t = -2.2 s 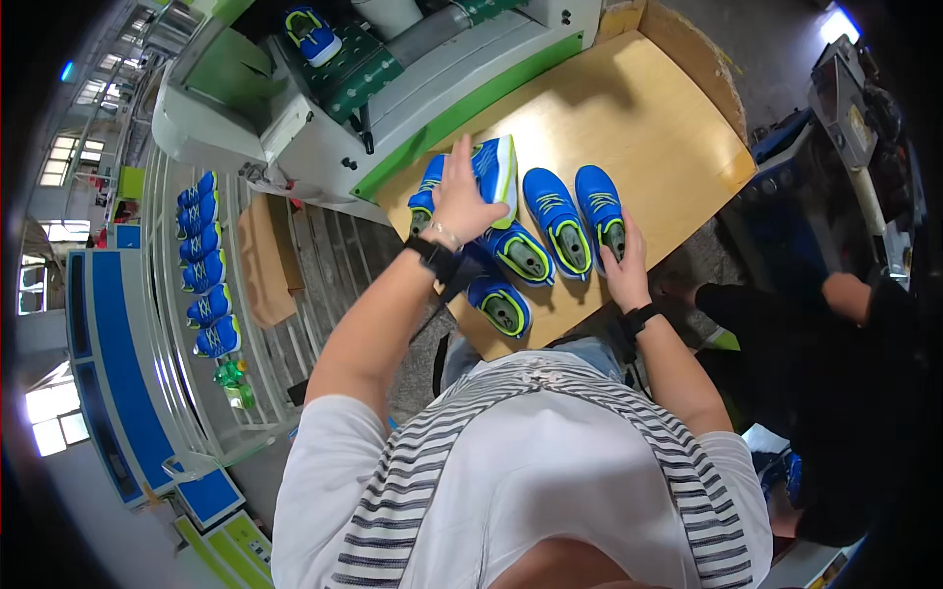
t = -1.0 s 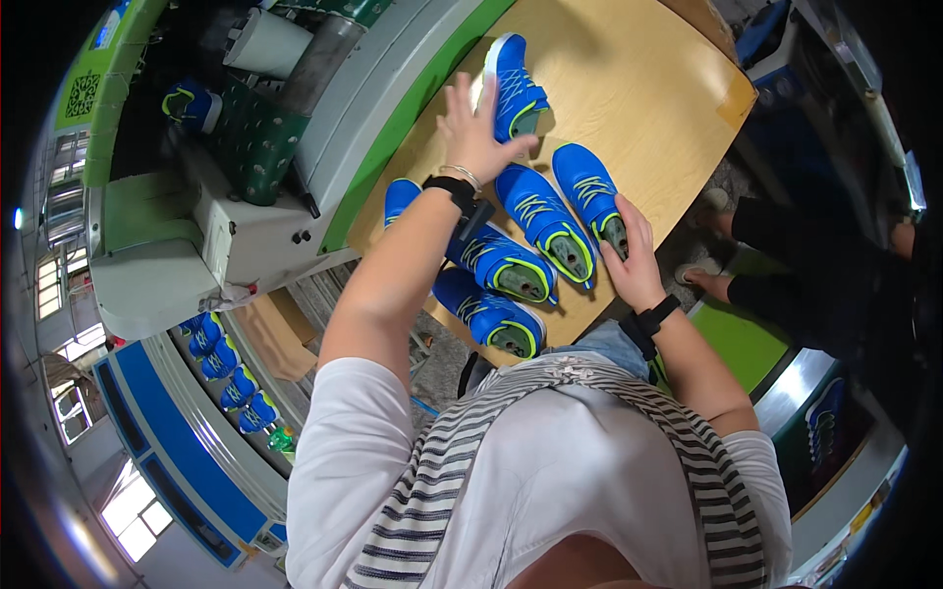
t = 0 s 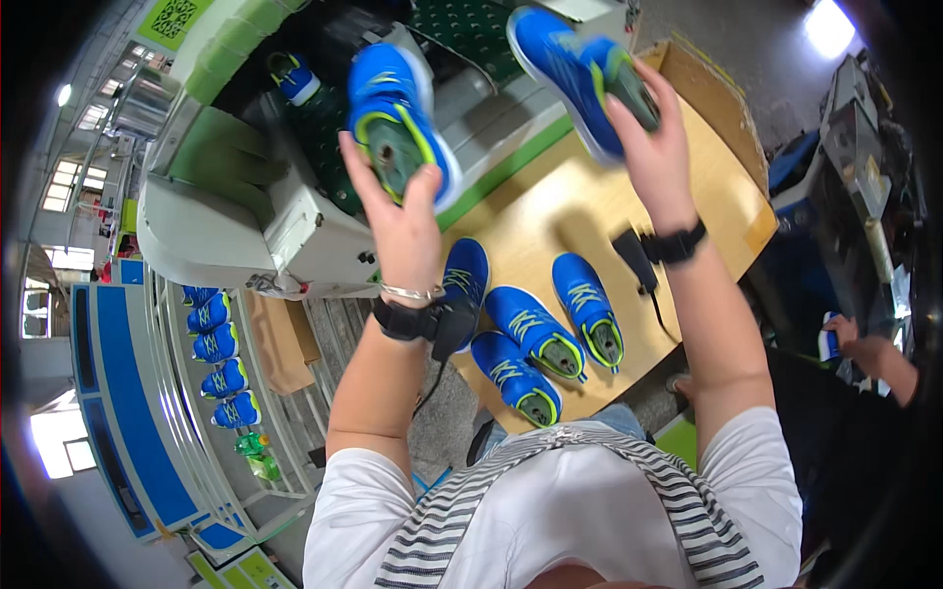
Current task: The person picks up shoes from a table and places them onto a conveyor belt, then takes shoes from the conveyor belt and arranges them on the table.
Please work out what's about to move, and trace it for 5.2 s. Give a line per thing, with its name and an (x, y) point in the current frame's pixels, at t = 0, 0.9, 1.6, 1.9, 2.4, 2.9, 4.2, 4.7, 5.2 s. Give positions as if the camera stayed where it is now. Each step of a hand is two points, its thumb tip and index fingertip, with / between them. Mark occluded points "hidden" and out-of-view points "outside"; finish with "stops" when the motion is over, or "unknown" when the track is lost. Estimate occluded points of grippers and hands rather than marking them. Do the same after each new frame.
blue sneaker with lime trim: (395, 125) (319, 91) (319, 91) (319, 91) (319, 91) (319, 91) hidden hidden hidden
blue sneaker with lime trim: (582, 81) hidden outside outside outside outside hidden hidden hidden
blue sneaker with lime trim: (586, 309) (584, 296) (676, 300) (675, 304) (669, 288) (489, 18) hidden hidden (421, 9)
blue sneaker with lime trim: (535, 333) (535, 333) (535, 333) (535, 333) (535, 333) (535, 333) (535, 333) (535, 333) (563, 277)
blue sneaker with lime trim: hidden (568, 198) (570, 206) (601, 286) (572, 267) (348, 126) (313, 105) stops
blue sneaker with lime trim: hidden hidden hidden hidden hidden hidden (626, 220) (558, 233) (377, 168)
left hand: (427, 168)/(353, 139) (539, 358)/(525, 310) (546, 195)/(519, 166) (573, 313)/(580, 251) (558, 269)/(544, 231) (367, 126)/(304, 128) (602, 298)/(559, 245) (562, 239)/(557, 205) (404, 181)/(335, 172)
right hand: (613, 105)/(630, 68) (590, 336)/(611, 294) (653, 336)/(691, 314) (654, 339)/(691, 317) (675, 311)/(686, 292) (503, 31)/outside (615, 270)/(648, 232) (575, 362)/(582, 319) (589, 286)/(598, 240)

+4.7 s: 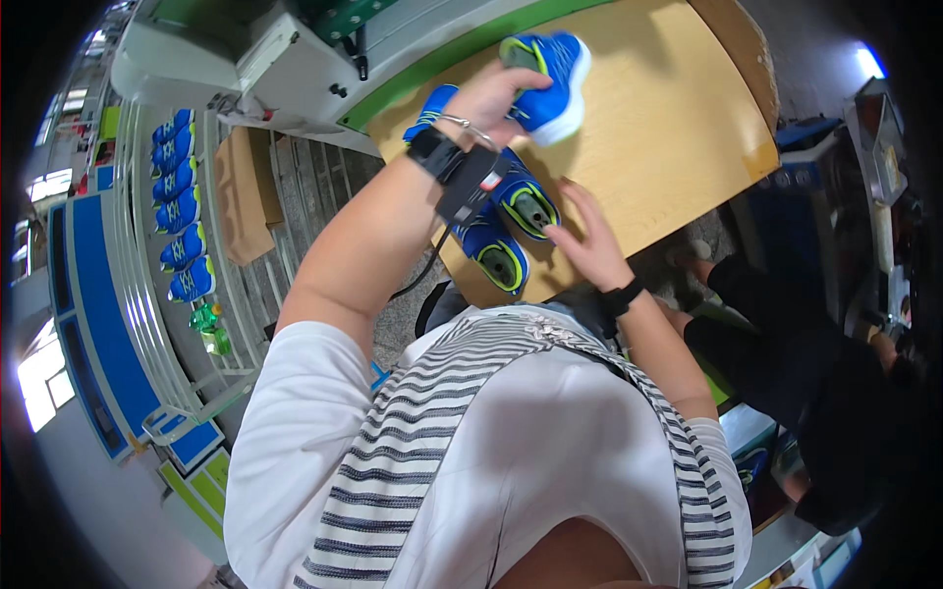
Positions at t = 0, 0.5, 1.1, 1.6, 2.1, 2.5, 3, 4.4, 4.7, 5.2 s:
blue sneaker with lime trim: (523, 199) (548, 133) outside outside hidden hidden hidden hidden hidden hidden
blue sneaker with lime trim: (491, 250) (491, 250) (491, 250) (491, 250) (491, 250) (491, 250) (492, 230) (525, 208) stops
blue sneaker with lime trim: (433, 113) (433, 113) (433, 113) (433, 113) (433, 113) (437, 129) (429, 153) (481, 213) stops
blue sneaker with lime trim: (548, 85) (367, 5) outside outside outside hidden hidden hidden hidden hidden
blue sneaker with lime trim: hidden hidden hidden (490, 50) (504, 108) (533, 171) (534, 185) (576, 200) stops
left hand: (552, 83)/(551, 61) (392, 12)/(323, 9) outside (492, 191)/(486, 156) (502, 225)/(508, 207) (452, 161)/(412, 114) (444, 169)/(410, 133) (545, 232)/(570, 202) stops
right hand: (549, 231)/(562, 185) (574, 144)/(591, 104) outside (509, 145)/(498, 122) (481, 123)/(520, 82) (548, 199)/(541, 153) (502, 254)/(527, 223) (520, 381)/(524, 381) (520, 361)/(531, 359) (509, 390)/(511, 391)

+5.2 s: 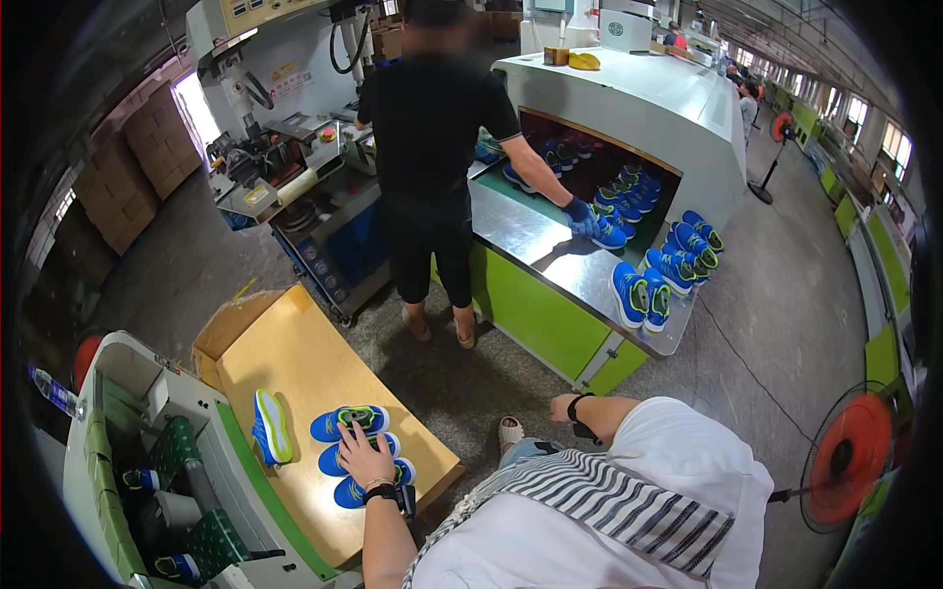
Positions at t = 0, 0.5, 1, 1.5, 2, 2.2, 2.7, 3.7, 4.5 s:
right hand: (553, 420)/(558, 417) (537, 428)/(538, 422) stops

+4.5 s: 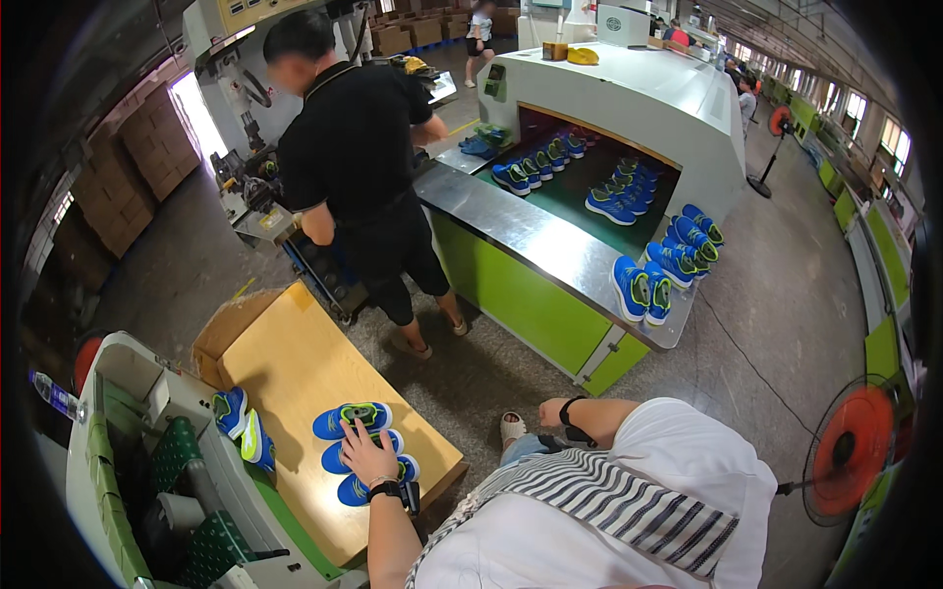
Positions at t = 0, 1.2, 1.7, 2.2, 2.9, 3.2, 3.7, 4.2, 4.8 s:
blue sneaker with lime trim: (256, 442) (256, 442) (256, 442) (256, 442) (256, 442) (227, 412) (251, 454) (238, 489) (181, 528)
blue sneaker with lime trim: hidden (260, 409) (260, 409) (260, 409) (287, 419) (320, 385) (331, 386) (282, 377) (169, 466)
left hand: (382, 434)/(356, 422) (384, 438)/(357, 425) (391, 424)/(362, 413) (394, 430)/(366, 418) (388, 429)/(356, 423) (279, 469)/(298, 479) (318, 489)/(292, 507) (281, 514)/(270, 530) (226, 518)/(200, 536)
right hand: (543, 428)/(543, 419) (547, 430)/(547, 422) (537, 399)/(538, 393) (365, 382)/(358, 376) (318, 398)/(298, 390) (352, 384)/(337, 366) (359, 381)/(341, 369) (290, 356)/(288, 355) (202, 468)/(179, 443)

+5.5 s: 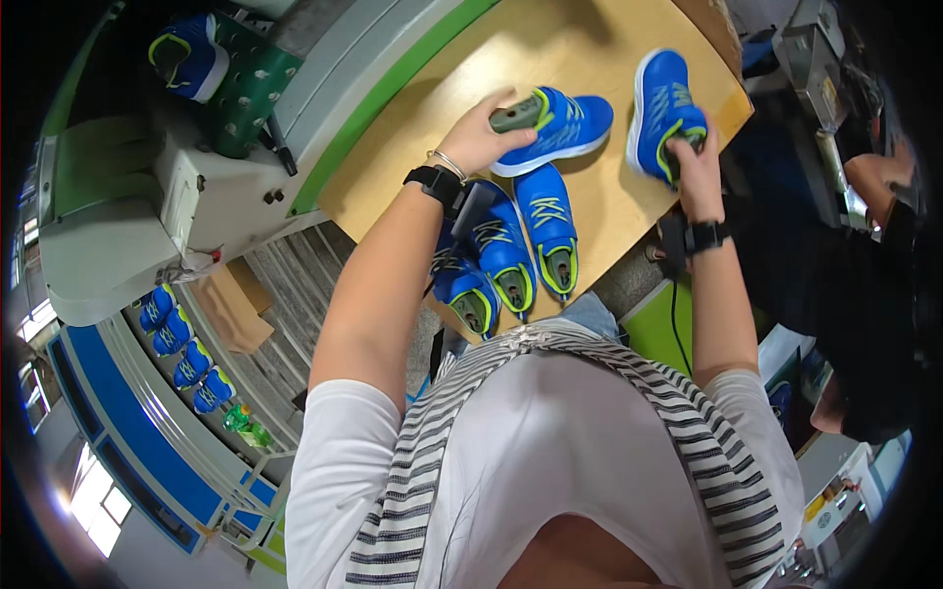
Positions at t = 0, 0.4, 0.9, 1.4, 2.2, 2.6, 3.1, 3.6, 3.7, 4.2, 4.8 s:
blue sneaker with lime trim: (548, 231) (548, 231) (548, 231) (601, 162) hidden hidden hidden hidden hidden hidden hidden
blue sneaker with lime trim: (666, 115) (627, 197) (490, 208) (231, 77) (180, 78) (180, 78) (180, 78) (180, 78) (180, 78) (180, 78) hidden
blue sneaker with lime trim: (553, 130) (483, 106) (470, 105) (470, 105) (470, 105) (470, 105) (467, 102) (465, 100) (440, 80) outside outside
blue sneaker with lime trim: hidden (529, 29) (529, 29) (529, 29) (530, 22) (579, 68) (450, 129) (265, 123) (264, 109) (247, 92) (233, 85)
blue sneaker with lime trim: hidden hidden hidden hidden hidden hidden hidden (797, 241) (797, 241) (797, 241) (508, 76)
left hand: (535, 136)/(514, 100) (503, 160)/(457, 123) (507, 228)/(470, 164) (268, 66)/(198, 87) (371, 225)/(348, 199) (401, 275)/(385, 252) (418, 192)/(436, 149) (231, 145)/(300, 95) (239, 136)/(299, 90) (261, 135)/(313, 88) (250, 145)/(299, 103)
right hand: (670, 140)/(692, 112) (620, 234)/(660, 194) (551, 276)/(580, 194) (618, 190)/(644, 139) (523, 41)/(526, 10) (601, 71)/(619, 51) (514, 162)/(543, 81) (496, 119)/(510, 73) (493, 98)/(506, 44) outside (487, 106)/(496, 84)

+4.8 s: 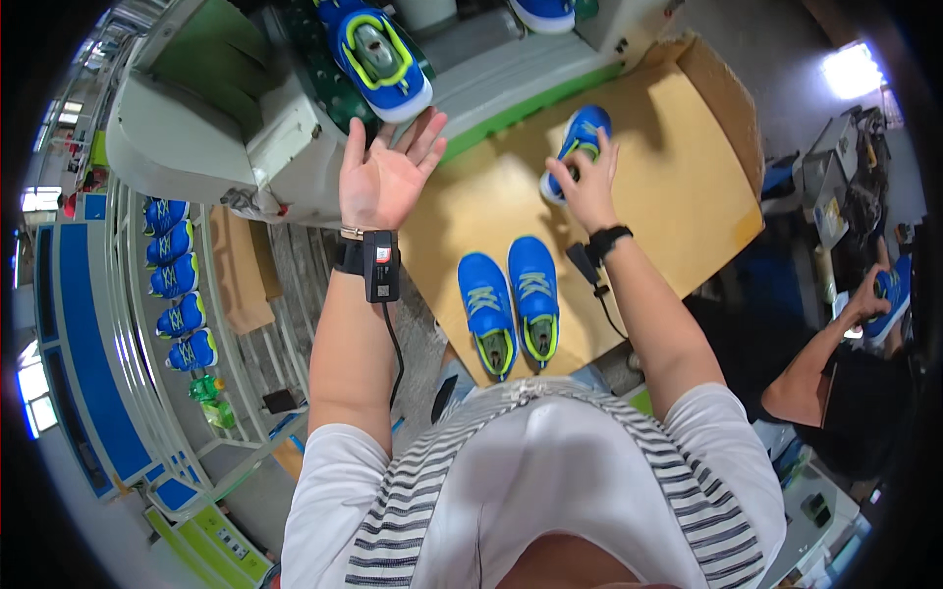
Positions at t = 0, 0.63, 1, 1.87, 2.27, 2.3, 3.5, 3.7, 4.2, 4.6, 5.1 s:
blue sneaker with lime trim: (376, 59) (355, 29) hidden hidden hidden hidden hidden hidden hidden hidden hidden
blue sneaker with lime trim: (578, 152) (587, 288) (584, 302) stops
left hand: (360, 120)/(412, 107) (522, 301)/(527, 260) (536, 287)/(540, 248) (557, 280)/(557, 240) stops
right hand: (552, 173)/(565, 156) (547, 317)/(548, 301) (564, 416)/(583, 411) (484, 458)/(487, 456) (480, 454)/(483, 453) stops

